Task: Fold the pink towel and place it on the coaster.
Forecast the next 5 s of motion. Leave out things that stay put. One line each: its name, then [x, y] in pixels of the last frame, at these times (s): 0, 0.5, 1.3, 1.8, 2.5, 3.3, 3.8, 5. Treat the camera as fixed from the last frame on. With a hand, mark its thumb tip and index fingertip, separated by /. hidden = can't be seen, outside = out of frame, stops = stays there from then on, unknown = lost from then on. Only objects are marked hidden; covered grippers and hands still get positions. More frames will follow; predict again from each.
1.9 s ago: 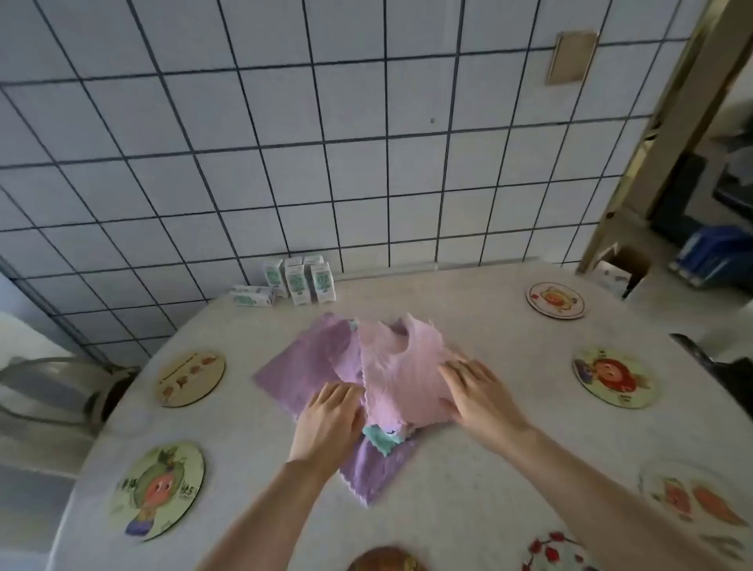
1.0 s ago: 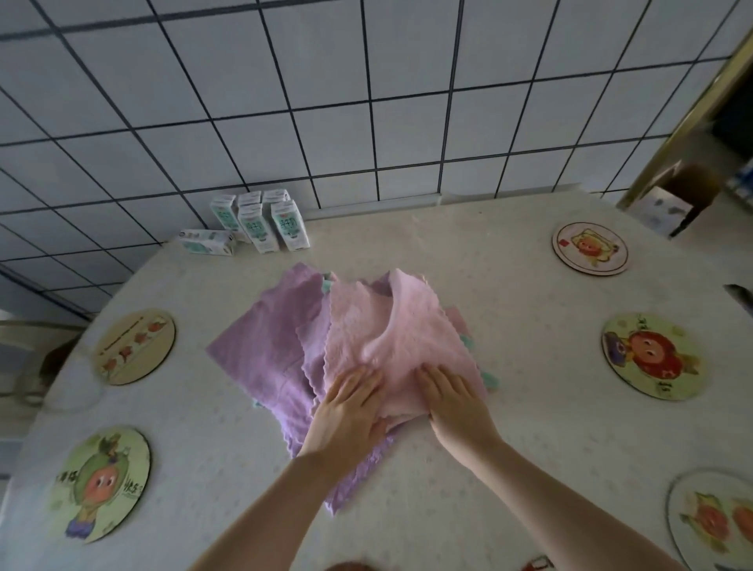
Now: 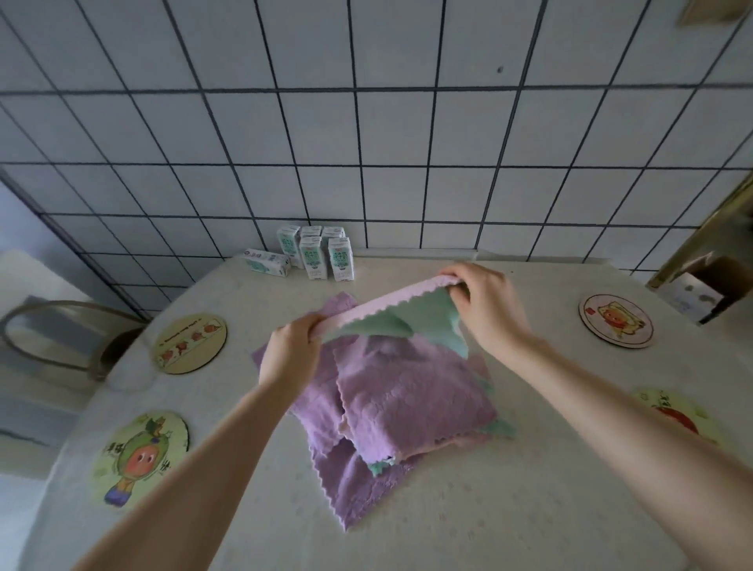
pink and green towel: [394, 313] [192, 352] [156, 567] outside [175, 552] stops
left hand: [313, 329]/[330, 320] [52, 353]/[88, 324] outside outside [73, 566]/outside [49, 561]/[57, 560] outside outside
right hand: [454, 283]/[441, 273] [263, 296]/[244, 293] outside outside [258, 486]/[256, 488] [259, 477]/[267, 475] outside outside

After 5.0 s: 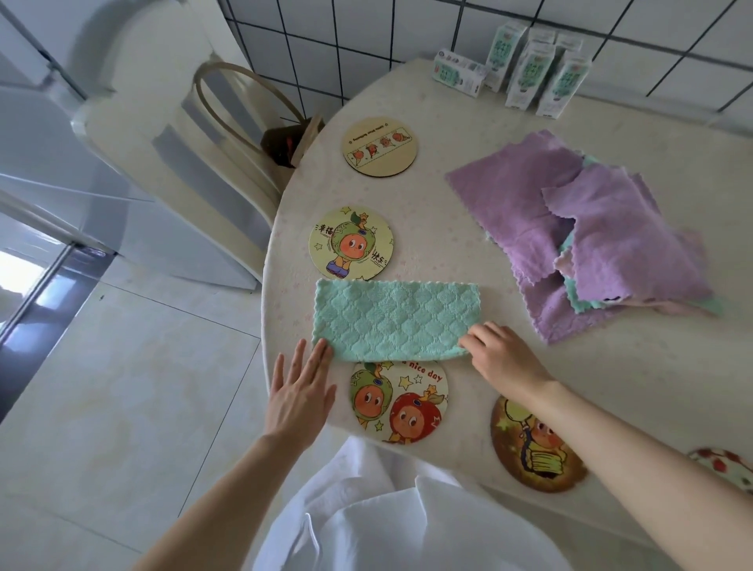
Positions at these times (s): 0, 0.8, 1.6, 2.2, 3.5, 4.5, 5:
pink and green towel: [397, 320] [419, 368] [398, 349] [388, 345] [391, 345] [382, 138] [381, 142]
left hand: [334, 390]/[324, 348] [447, 435]/[452, 400] [368, 352]/[389, 364] [341, 336]/[343, 344] [349, 349]/[341, 328] [346, 135]/[339, 135] [336, 133]/[333, 138]
right hand: [491, 360]/[472, 352] [494, 401]/[468, 388] [428, 339]/[430, 340] [408, 313]/[422, 322] [421, 338]/[432, 340] [422, 135]/[423, 128] [424, 147]/[427, 142]

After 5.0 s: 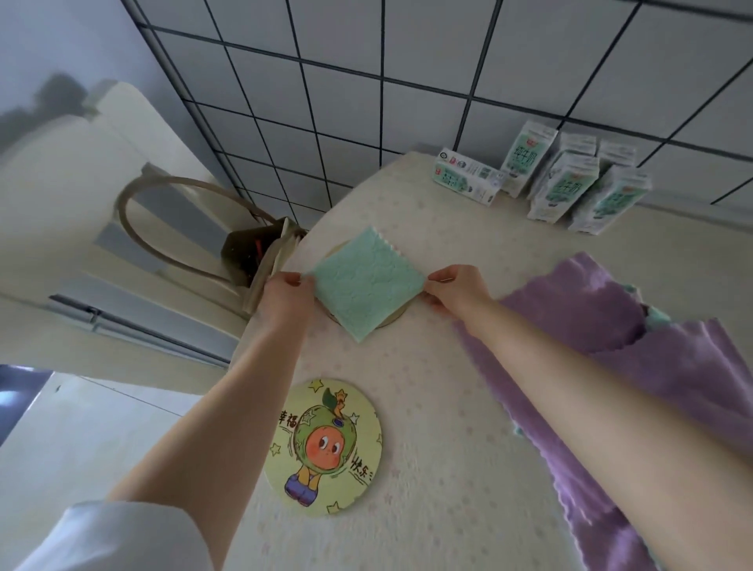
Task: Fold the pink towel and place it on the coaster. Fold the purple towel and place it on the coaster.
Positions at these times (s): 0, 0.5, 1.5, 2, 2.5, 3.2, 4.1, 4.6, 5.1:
purple and grey towel: [694, 377] [694, 377] [661, 396] [663, 388] [706, 325] [453, 295] [413, 511] [413, 507] [410, 486]
left hand: [305, 272]/[302, 273] [375, 347]/[373, 328] [627, 453]/[704, 451] [673, 451]/[702, 435] [709, 341]/[743, 354] [337, 317]/[372, 283] outside outside [310, 524]/[310, 513]
right hand: [423, 286]/[427, 281] [526, 401]/[523, 395] outside/[714, 554] outside outside outside outside outside [528, 511]/[538, 529]

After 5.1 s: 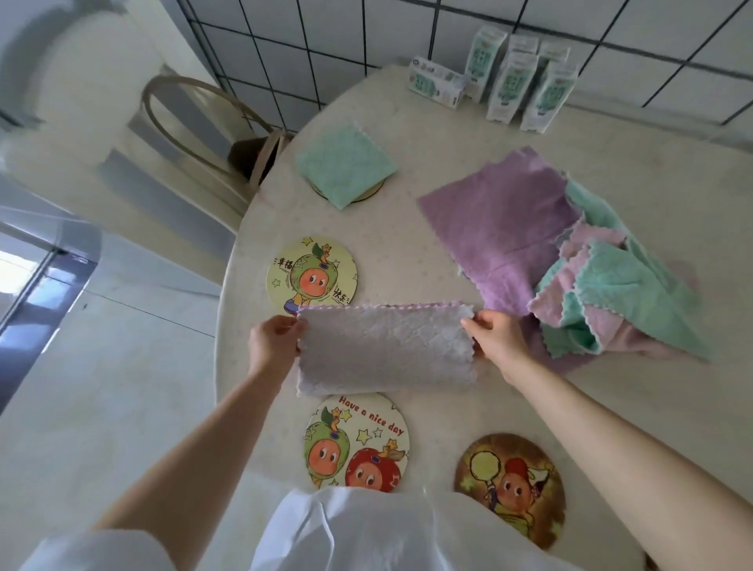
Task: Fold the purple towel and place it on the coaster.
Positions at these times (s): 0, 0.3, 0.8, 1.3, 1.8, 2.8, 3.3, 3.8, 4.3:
purple and grey towel: [386, 348] [385, 347] [386, 345] [384, 345] [385, 349] [383, 384] [384, 420] [369, 398] [359, 381]
left hand: [302, 327]/[302, 323] [301, 320]/[300, 320] [296, 323]/[290, 319] [367, 421]/[370, 376] [324, 429]/[318, 390] [390, 444]/[397, 408] [381, 478]/[393, 452] [361, 442]/[366, 452] [330, 399]/[337, 395]
right hand: [462, 324]/[470, 337] [456, 316]/[463, 326] [469, 311]/[478, 315] [447, 406]/[426, 369] [474, 403]/[454, 387] [421, 467]/[413, 460] [464, 422]/[405, 409] [450, 419]/[408, 409] [394, 369]/[419, 376]

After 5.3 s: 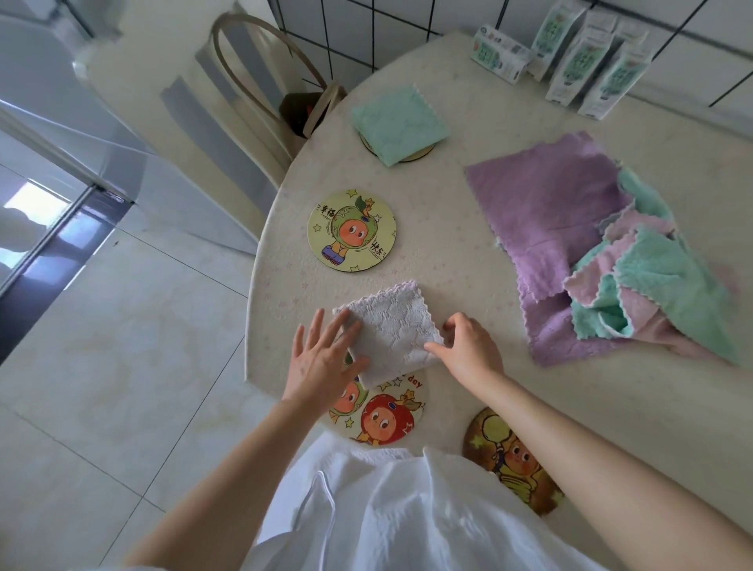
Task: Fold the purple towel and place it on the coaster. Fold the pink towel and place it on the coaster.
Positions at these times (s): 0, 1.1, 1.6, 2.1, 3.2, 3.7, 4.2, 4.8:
purple and grey towel: [391, 332] [370, 244] [349, 227] stops
pink and green towel: [665, 288] [665, 288] [665, 288] [665, 288] [672, 293] [661, 293] [700, 296] [654, 205]
left hand: [367, 358]/[358, 317] [327, 241]/[322, 232] [307, 223]/[299, 216] [299, 222]/[302, 216] [633, 297]/[647, 280] [654, 281]/[650, 282] [661, 244]/[667, 243] [605, 102]/[593, 100]
right hand: [425, 341]/[448, 325] [415, 245]/[422, 246] [390, 233]/[399, 233] [446, 259]/[444, 256] [727, 352]/[735, 333] [729, 354]/[727, 337] outside outside

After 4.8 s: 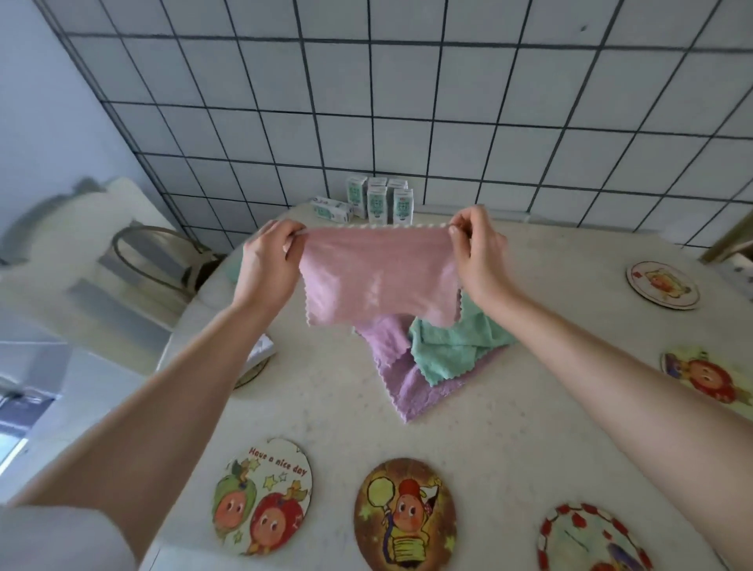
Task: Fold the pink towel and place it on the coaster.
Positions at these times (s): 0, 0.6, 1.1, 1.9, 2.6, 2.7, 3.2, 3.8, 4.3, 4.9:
pink and green towel: [380, 274] [313, 421] [317, 466] [326, 438] [330, 435] [329, 435] [325, 430] [327, 431] [327, 431] [307, 482]
left hand: [299, 232]/[302, 232] [232, 484]/[246, 467] [232, 550]/[242, 537] [246, 408]/[252, 406] [257, 392]/[257, 400] [256, 391]/[257, 399] [291, 464]/[300, 446] [266, 512]/[270, 466] [268, 505]/[270, 464] [341, 561]/[350, 525]
right hand: [458, 230]/[457, 233] [399, 462]/[386, 462] [399, 521]/[395, 518] [402, 405]/[401, 401] [403, 393]/[407, 398] [402, 392]/[407, 397] [385, 464]/[370, 441] [413, 506]/[377, 471] [399, 467]/[378, 459] [352, 547]/[346, 541]

